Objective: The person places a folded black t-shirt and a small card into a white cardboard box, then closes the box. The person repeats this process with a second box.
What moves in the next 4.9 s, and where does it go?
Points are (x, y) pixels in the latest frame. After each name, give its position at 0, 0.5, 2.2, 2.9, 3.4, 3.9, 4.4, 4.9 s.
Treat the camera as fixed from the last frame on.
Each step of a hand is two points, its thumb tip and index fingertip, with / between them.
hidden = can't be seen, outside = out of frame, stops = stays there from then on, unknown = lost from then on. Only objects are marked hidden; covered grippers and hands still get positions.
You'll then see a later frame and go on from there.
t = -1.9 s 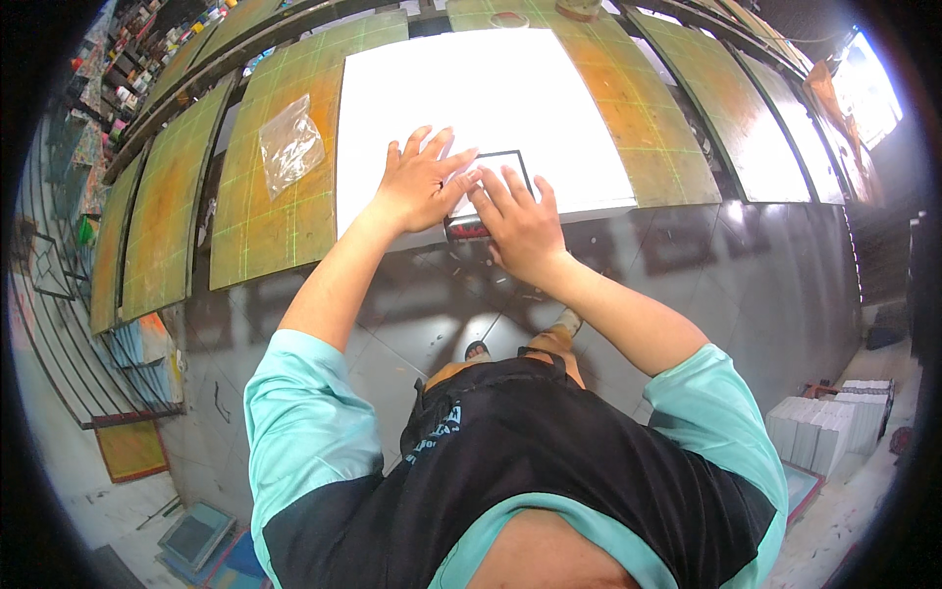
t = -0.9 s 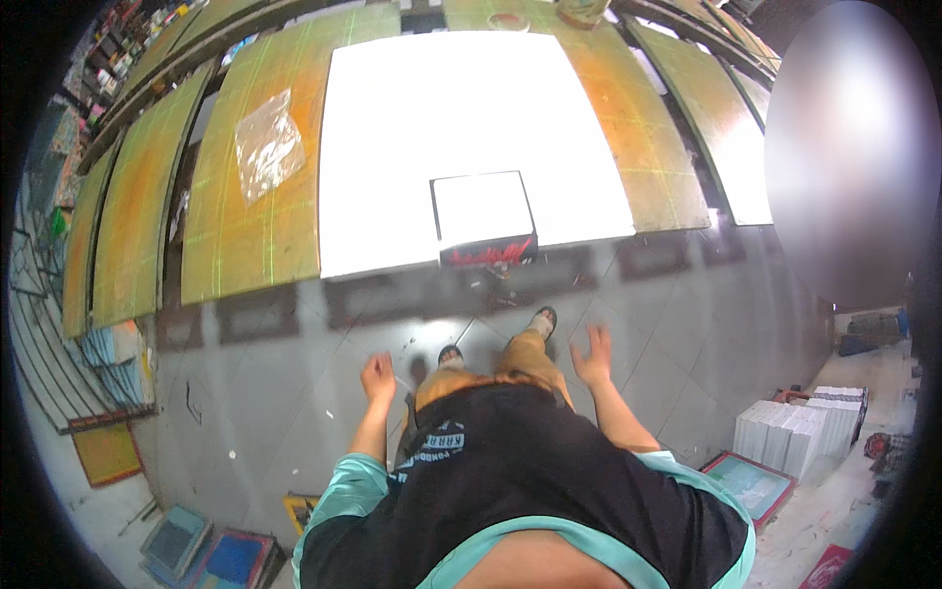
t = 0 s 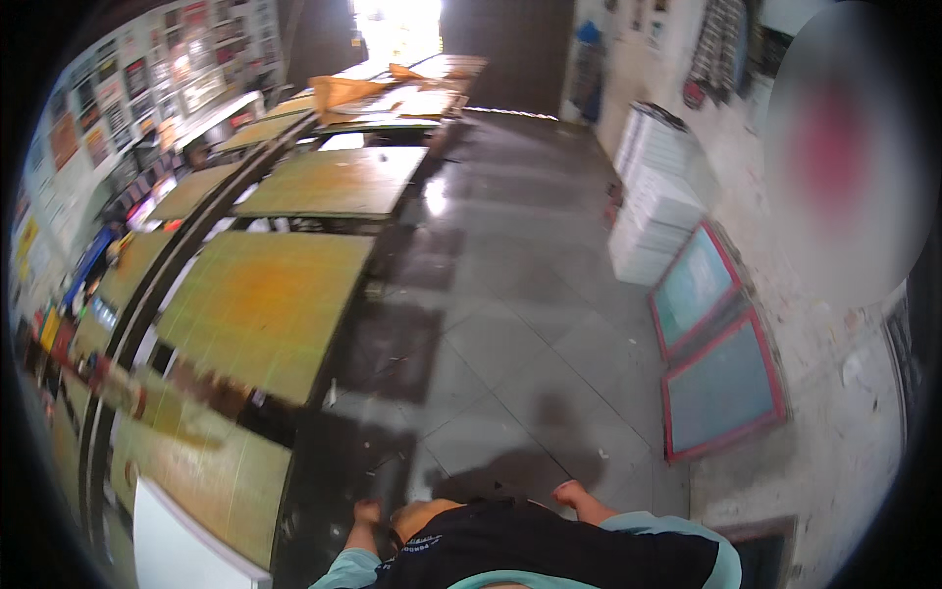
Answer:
white cardboard box with hinged lid: (671, 194) (671, 194) (671, 194) (663, 194) (665, 182) (647, 180) (586, 203) (548, 209)
left hand: (378, 504)/(377, 501) (401, 435)/(398, 442) (576, 195)/(571, 199) (637, 192)/(630, 194) (641, 179)/(637, 181) (633, 181)/(632, 188) (606, 203)/(604, 212) (609, 245)/(598, 255)
right hand: (547, 497)/(552, 495) (578, 486)/(580, 489) (662, 225)/(660, 233) (656, 227)/(660, 240) (664, 213)/(664, 225) (612, 194)/(614, 211) (507, 196)/(501, 208) (502, 185)/(496, 202)

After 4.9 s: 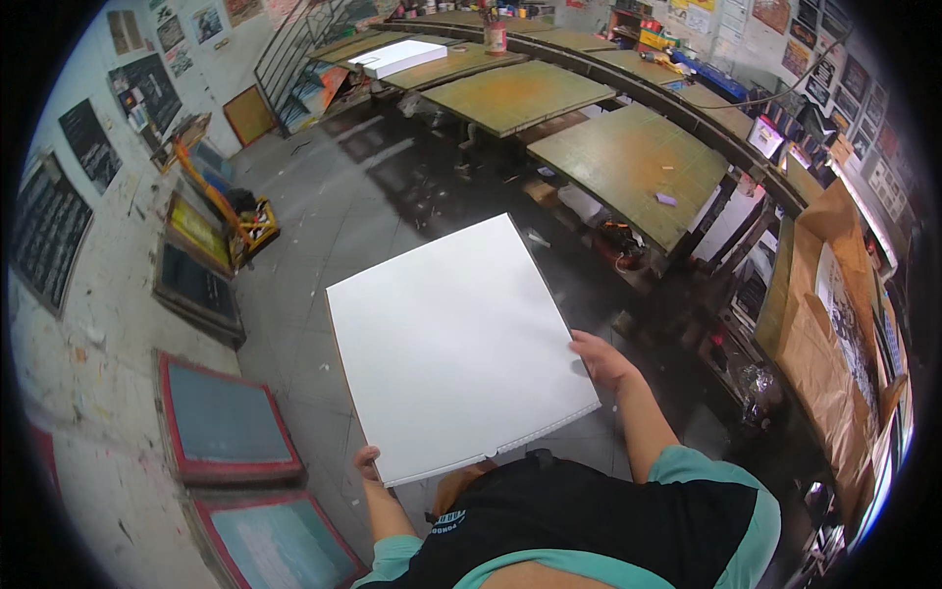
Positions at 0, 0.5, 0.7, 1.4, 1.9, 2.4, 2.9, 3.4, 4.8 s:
white cardboard box with hinged lid: (453, 350) (484, 156) (521, 114) (542, 114) (547, 106) (543, 99) stops
left hand: (363, 449)/(374, 426) (351, 213)/(375, 208) (413, 143)/(431, 138) (475, 112)/(479, 108) (482, 96)/(486, 91) outside (536, 9)/(542, 5) (431, 22)/(441, 16) (486, 114)/(473, 101)
right hand: (570, 343)/(555, 336) (575, 203)/(586, 189) (601, 160)/(612, 153) (597, 150)/(619, 153) (597, 138)/(618, 142) (634, 71)/(648, 67) (634, 100)/(644, 96) (596, 44)/(600, 35) (515, 113)/(511, 101)

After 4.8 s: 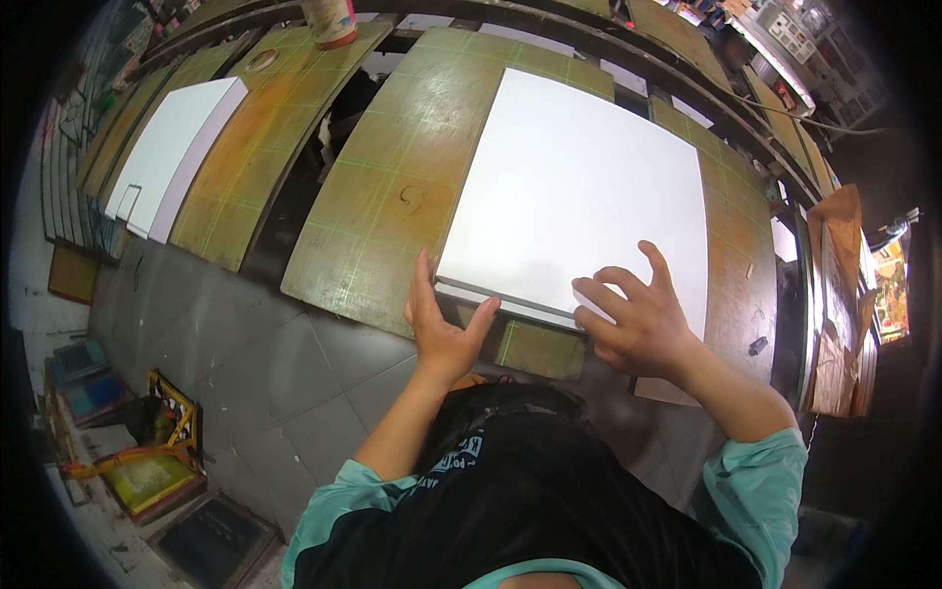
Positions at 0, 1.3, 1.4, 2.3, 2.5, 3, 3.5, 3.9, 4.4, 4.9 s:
white cardboard box with hinged lid: (581, 206) (620, 217) (608, 211) (579, 213) (571, 207) (590, 213) (611, 224) (611, 224) (611, 224) hidden
left hand: (492, 304)/(424, 255) (488, 300)/(433, 250) (477, 302)/(421, 257) (473, 296)/(417, 256) (477, 297)/(418, 256) (466, 293)/(410, 254) (500, 327)/(487, 294) (594, 399)/(602, 398) (633, 479)/(638, 472) (587, 463)/(585, 447)

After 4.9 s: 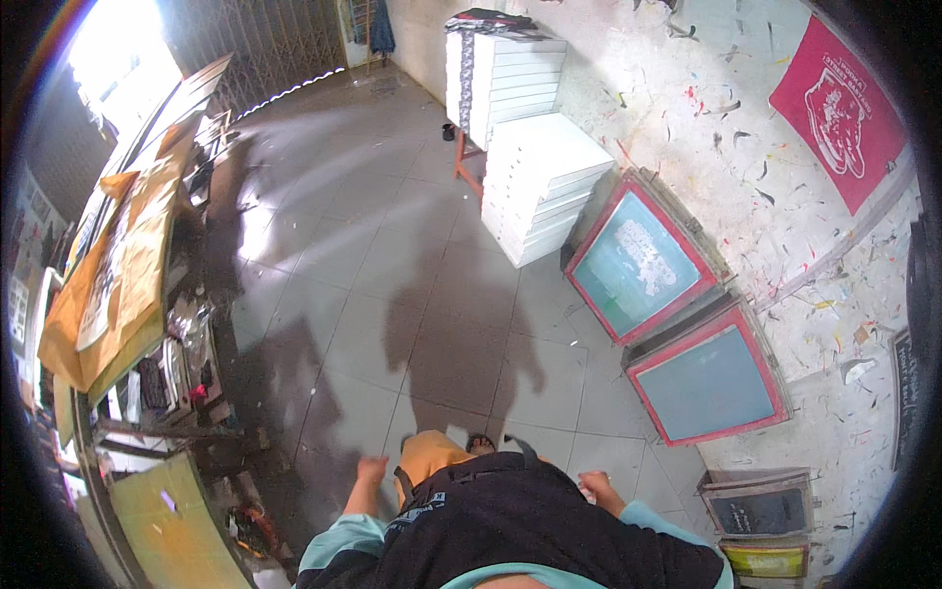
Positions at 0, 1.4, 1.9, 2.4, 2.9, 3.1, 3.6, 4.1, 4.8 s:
folded black t-shirt with red and white print: (493, 22) (493, 22) (482, 26) (484, 26) outside (458, 14) (487, 72) (468, 76) (453, 93)
left hand: (389, 456)/(381, 460) (371, 216)/(367, 224) (359, 187)/(356, 200) (411, 87)/(411, 90) (470, 15)/(490, 22) (462, 7)/(482, 7) (488, 62)/(498, 74) (498, 107)/(502, 120) (485, 136)/(487, 146)
right hand: (578, 476)/(580, 478) (485, 72)/(487, 69) (474, 37)/(473, 32) (485, 24)/(484, 23) outside (449, 2)/outside (454, 28)/(467, 24) (437, 33)/(440, 34) (407, 47)/(409, 54)

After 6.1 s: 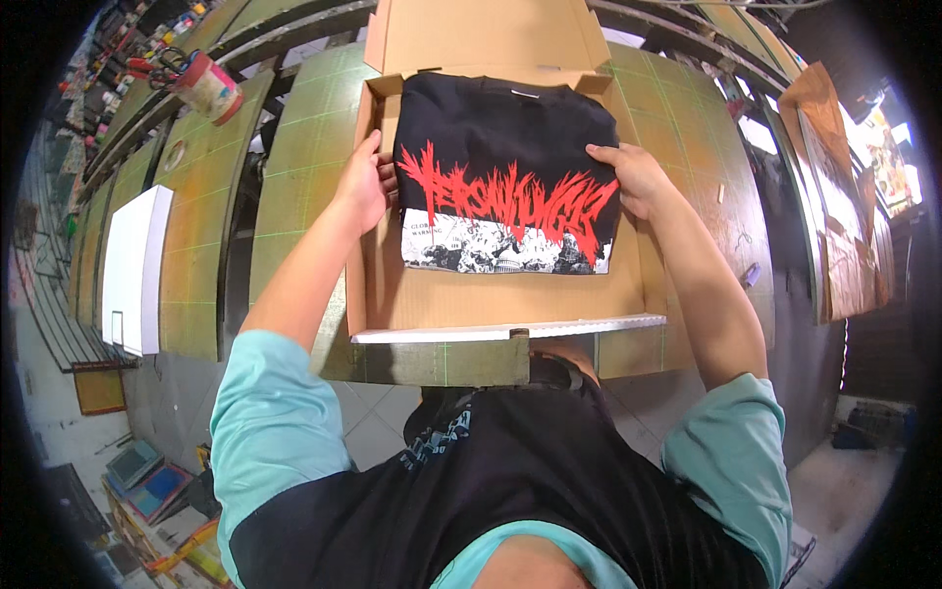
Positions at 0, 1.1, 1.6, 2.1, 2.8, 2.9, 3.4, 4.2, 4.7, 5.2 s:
folded black t-shirt with red and white print: (505, 177) (483, 178) (481, 188) (479, 186) (480, 196) (480, 197) (477, 193) (477, 193) stops
left hand: (387, 138)/(410, 153) (414, 142)/(402, 143) (408, 141)/(416, 147) (405, 133)/(417, 138) (406, 142)/(414, 150) (406, 144)/(414, 151) (406, 166)/(406, 170) (402, 170)/(392, 176) (414, 155)/(407, 156) (412, 172)/(403, 183)
right hand: (588, 151)/(582, 152) (525, 114)/(522, 115) (528, 122)/(523, 126) (526, 109)/(516, 109) (530, 127)/(527, 128) (530, 129)/(528, 130) (540, 160)/(548, 150) (535, 142)/(551, 132) (538, 140)/(542, 142) (538, 150)/(549, 131)

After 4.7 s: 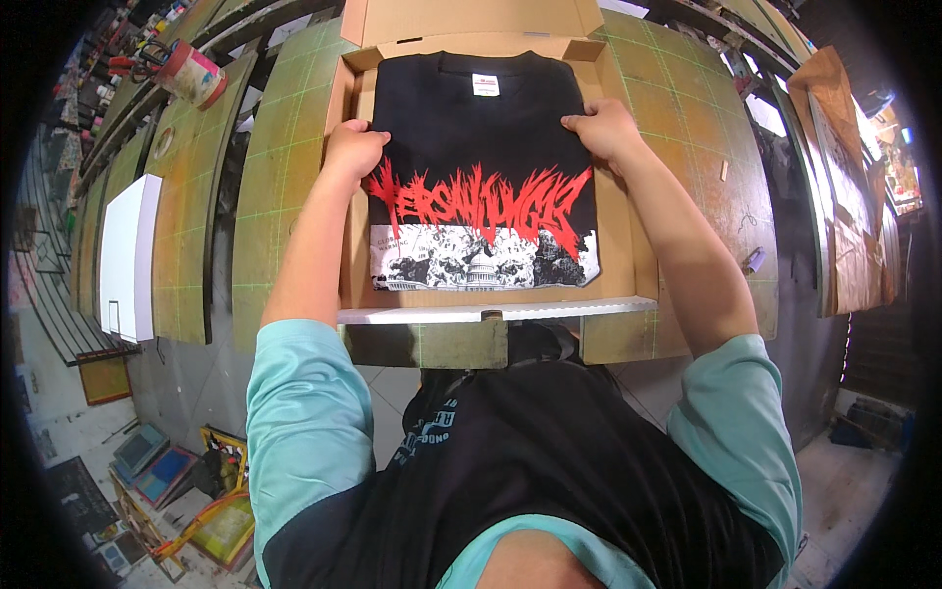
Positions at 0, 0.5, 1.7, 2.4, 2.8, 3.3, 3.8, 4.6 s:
folded black t-shirt with red and white print: (481, 174) (481, 178) (486, 173) (499, 174) (493, 167) (479, 170) (512, 168) (512, 168)
left hand: (388, 133)/(378, 130) (385, 158)/(373, 171) (549, 293)/(555, 237) (545, 298)/(554, 222) (542, 291)/(557, 228) (485, 190)/(462, 123) (498, 183)/(501, 117) (728, 470)/(734, 448)
right hand: (565, 122)/(569, 122) (566, 144)/(583, 113) (583, 235)/(584, 196) (595, 268)/(584, 212) (593, 279)/(587, 216) (569, 289)/(565, 232) (662, 348)/(697, 324) (630, 546)/(633, 543)

